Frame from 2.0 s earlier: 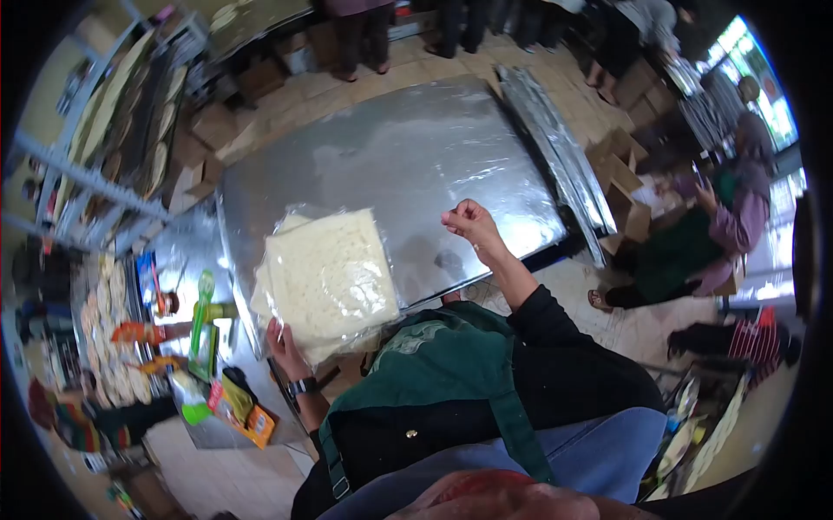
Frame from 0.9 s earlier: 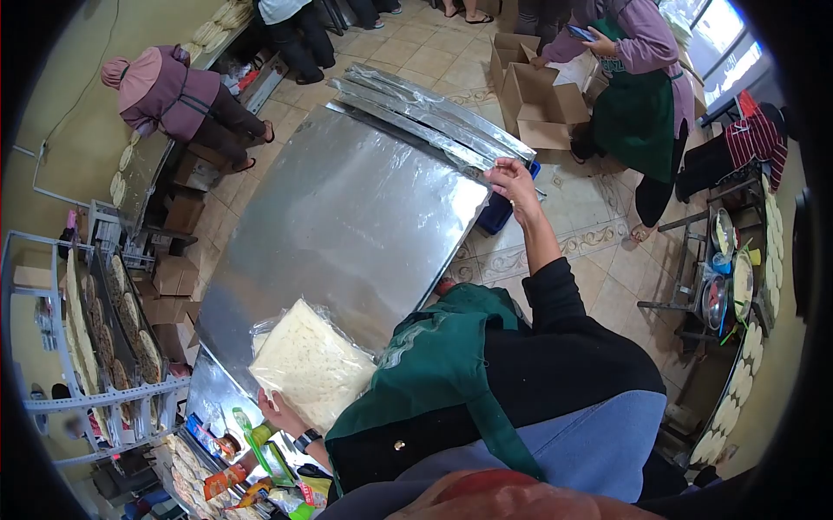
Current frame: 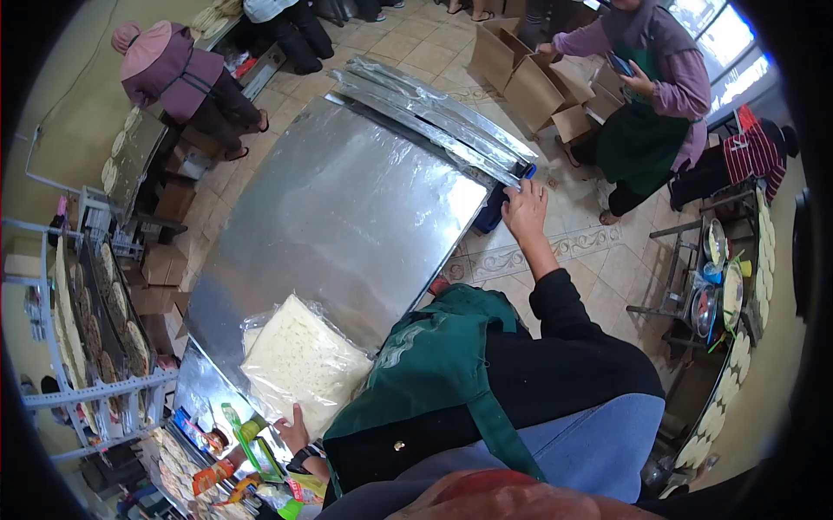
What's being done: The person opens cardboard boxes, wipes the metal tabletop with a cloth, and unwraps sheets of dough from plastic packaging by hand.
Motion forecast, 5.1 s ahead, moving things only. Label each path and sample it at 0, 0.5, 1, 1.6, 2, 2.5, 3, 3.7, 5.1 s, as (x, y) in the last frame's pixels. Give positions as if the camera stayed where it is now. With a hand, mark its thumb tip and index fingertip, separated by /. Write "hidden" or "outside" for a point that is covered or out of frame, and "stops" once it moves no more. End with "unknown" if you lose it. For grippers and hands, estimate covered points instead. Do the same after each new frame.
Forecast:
pale square dough sheet: (303, 360) (288, 341) (319, 276) (300, 325) (298, 378) (316, 384) (312, 405) (313, 414) (296, 368)
clear plastic bag: (303, 360) (288, 342) (318, 277) (298, 327) (296, 382) (316, 381) (310, 408) (311, 422) (281, 404)
left hand: (296, 407)/(283, 421) (280, 385)/(272, 364) (271, 347)/(263, 322) (257, 383)/(263, 364) (268, 428)/(274, 410) (311, 441)/(310, 427) (307, 460)/(303, 442) (317, 510)/(305, 494) (270, 491)/(281, 479)
right hand: (509, 202)/(512, 190) (335, 358)/(297, 346) (326, 242)/(316, 222) (378, 320)/(341, 289) (347, 352)/(325, 359) (329, 346)/(310, 333) (290, 328)/(283, 316) (290, 377)/(297, 381) (277, 345)/(262, 322)

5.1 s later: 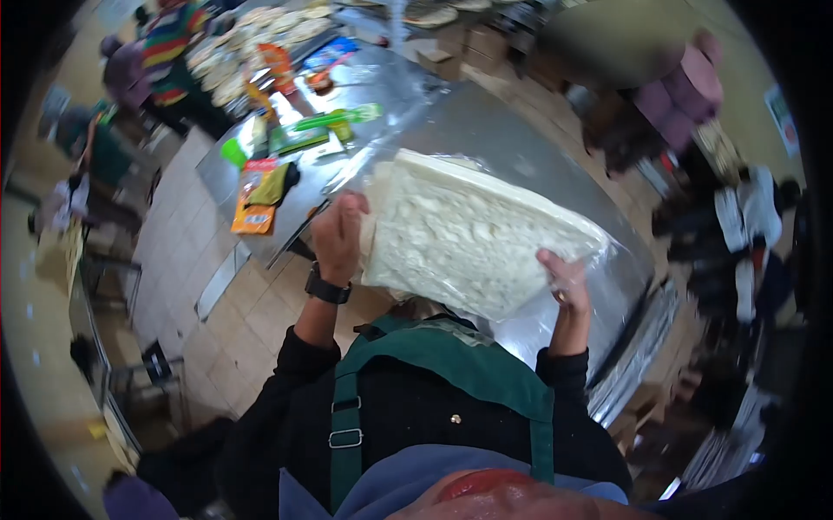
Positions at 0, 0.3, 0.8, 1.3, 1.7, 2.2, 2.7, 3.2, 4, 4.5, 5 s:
pale square dough sheet: (471, 240) (471, 269) (549, 288) (627, 260) (603, 273) stops
pale square dough sheet: (440, 225) (440, 225) (440, 225) (440, 225) (440, 225) (440, 225) (440, 225) (456, 243) (536, 264) (543, 283) (522, 304)
clear plastic bag: (469, 240) (460, 258) (448, 232) (465, 230) (483, 233) (535, 290) (542, 324) (579, 354) stops
clear plastic bag: hidden hidden hidden hidden hidden (450, 227) (450, 227) (458, 244) (539, 265) (547, 283) (522, 304)
left hand: (352, 198)/(361, 211) (405, 204)/(400, 215) (388, 184)/(381, 198) (422, 206)/(421, 211) (468, 241)/(465, 244) (495, 282)/(498, 286) (416, 224)/(401, 194) (445, 229)/(450, 221) (510, 238)/(518, 223) (535, 259)/(540, 244) (498, 294)/(507, 258)
right hand: (536, 254)/(544, 231) (528, 270)/(521, 268) (595, 287)/(592, 286) (625, 277)/(624, 259) (533, 278)/(543, 267) (568, 319)/(589, 312) (557, 337)/(589, 336) (484, 321)/(515, 287) (577, 325)/(584, 311) (594, 335)/(591, 335) (523, 367)/(530, 358)

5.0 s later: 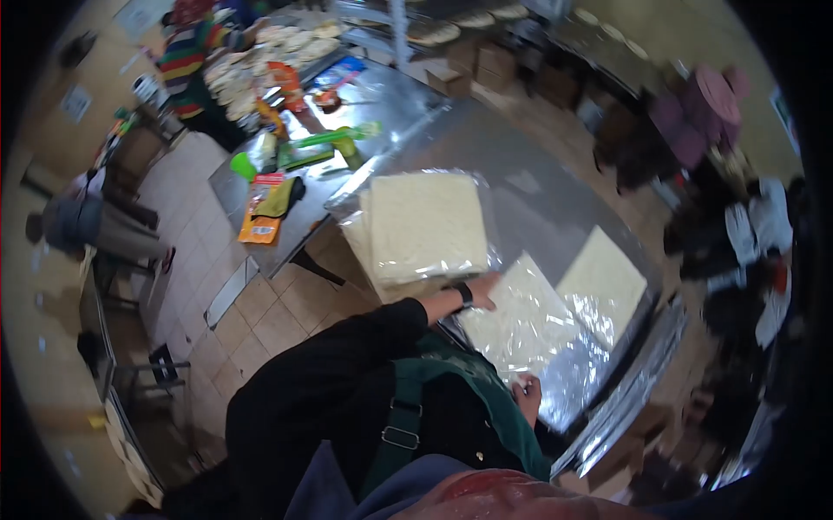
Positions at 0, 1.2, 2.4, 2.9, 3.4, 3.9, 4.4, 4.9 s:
pale square dough sheet: (518, 321) (528, 319) (549, 305) (532, 299) (526, 300) (511, 299) (512, 304) (509, 327)
clear plastic bag: (518, 321) (533, 316) (549, 305) (532, 299) (527, 299) (516, 299) (518, 307) (516, 329)
left hand: (492, 310)/(502, 273) (522, 315)/(546, 294) (504, 234)/(536, 251) (488, 264)/(518, 263) (492, 284)/(524, 271) (478, 285)/(509, 274) (495, 285)/(516, 279) (509, 288)/(522, 317)
right hand: (516, 385)/(523, 377) (570, 337)/(578, 331) (573, 400)/(593, 377) (565, 395)/(574, 381) (564, 353)/(587, 342) (579, 357)/(583, 348) (571, 362)/(574, 355) (548, 356)/(563, 340)

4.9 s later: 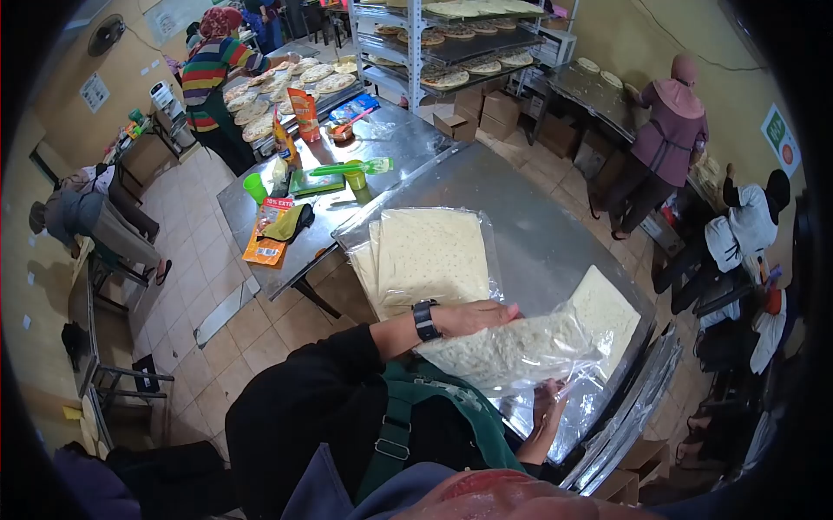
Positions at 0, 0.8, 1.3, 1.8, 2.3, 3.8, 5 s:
pale square dough sheet: (510, 354) (548, 343) (576, 348) (560, 393) (631, 450) (560, 269) (560, 269)
browned square dough sheet: (433, 257) (433, 257) (433, 257) (433, 257) (433, 257) (445, 251) (560, 338)
clear plastic bag: (517, 356) (546, 343) (590, 346) (552, 369) (536, 373) (539, 363) (555, 413)
clear plastic bag: (436, 257) (436, 257) (436, 257) (436, 257) (436, 257) (449, 253) (565, 334)
left hand: (517, 308)/(527, 338) (502, 285)/(502, 289) (526, 264)/(523, 266) (532, 306)/(527, 308) (515, 318)/(508, 314) (433, 285)/(441, 266) (526, 243)/(555, 276)
right hand: (547, 383)/(561, 369) (588, 397)/(600, 380) (613, 393)/(618, 382) (596, 417)/(591, 409) (652, 459)/(654, 456) (562, 365)/(573, 356) (594, 386)/(614, 380)

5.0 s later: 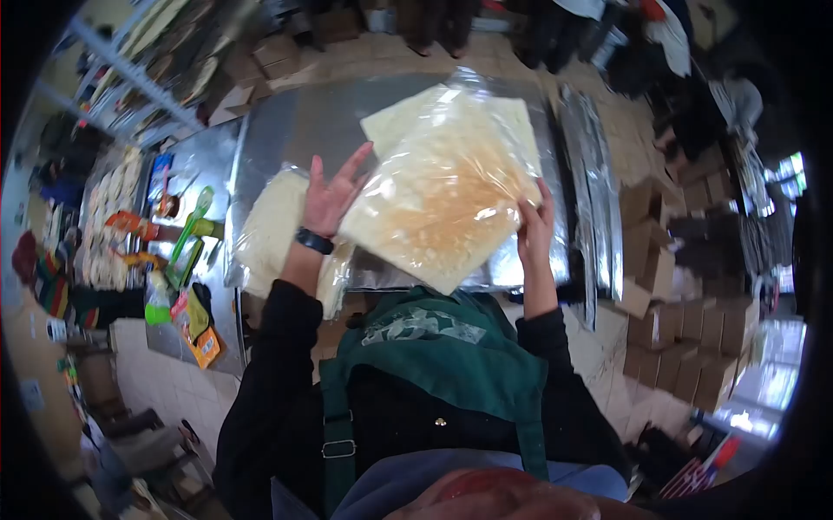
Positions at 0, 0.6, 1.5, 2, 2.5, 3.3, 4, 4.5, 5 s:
browned square dough sheet: (442, 192) (423, 226) (421, 204) (435, 213) (433, 218) (417, 221) (441, 220) (471, 240) (488, 215)
clear plastic bag: (442, 186) (424, 226) (420, 203) (441, 218) (435, 225) (419, 231) (431, 219) (467, 237) (465, 209)
left hand: (316, 155)/(377, 149) (404, 243)/(410, 226) (384, 245)/(386, 207) (383, 260)/(394, 224) (380, 261)/(392, 219) (366, 245)/(383, 217) (356, 204)/(374, 211) (399, 208)/(406, 216) (389, 188)/(388, 199)
right hand: (522, 201)/(539, 179) (511, 261)/(506, 235) (517, 221)/(516, 213) (553, 191)/(553, 185) (530, 198)/(528, 189) (536, 213)/(524, 196) (504, 219)/(509, 200) (522, 220)/(521, 214) (550, 194)/(542, 188)

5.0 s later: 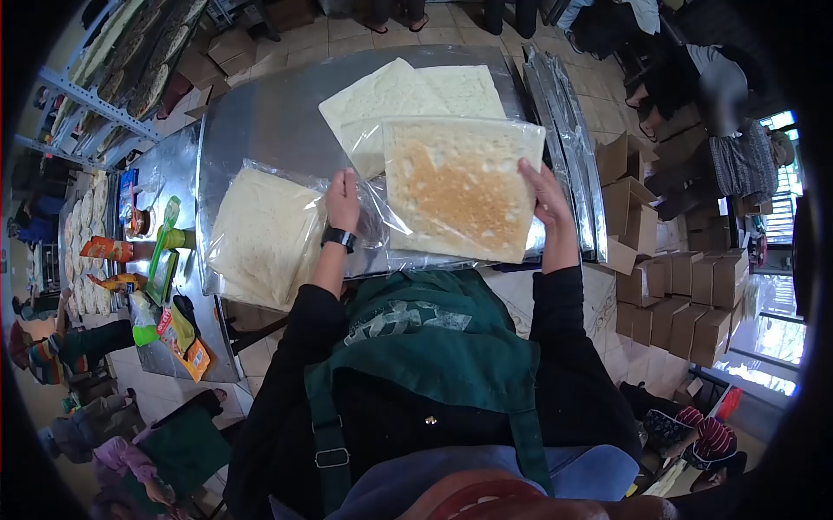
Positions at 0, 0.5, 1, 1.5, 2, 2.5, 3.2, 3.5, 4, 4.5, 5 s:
browned square dough sheet: (459, 188) (531, 183) (453, 91) (476, 94) stops
plastic-wrapped lightly browned dough sheet: (267, 231) (267, 231) (267, 231) (267, 231) (267, 231) (255, 220) (351, 139) (342, 139) (358, 170) (327, 181) (307, 181)
clear plastic bag: (432, 186) (414, 204) (438, 211) (440, 209) (446, 223) stops
left hand: (352, 172)/(352, 184) (357, 204)/(352, 211) (370, 204)/(365, 213) (255, 272)/(224, 273) (250, 279)/(230, 289) (221, 239)/(198, 248) (248, 210)/(269, 178) (292, 205)/(302, 183) (241, 197)/(277, 165) (221, 178)/(261, 164) (226, 209)/(262, 192)
right hand: (523, 161)/(514, 155) (584, 154)/(581, 155) (457, 138)/(444, 107) (424, 225)/(436, 184) (411, 237)/(411, 203) (372, 233)/(360, 188) (433, 117)/(424, 110) (449, 162)/(452, 143) (474, 144)/(476, 139) (473, 124)/(466, 122) (467, 150)/(461, 153)

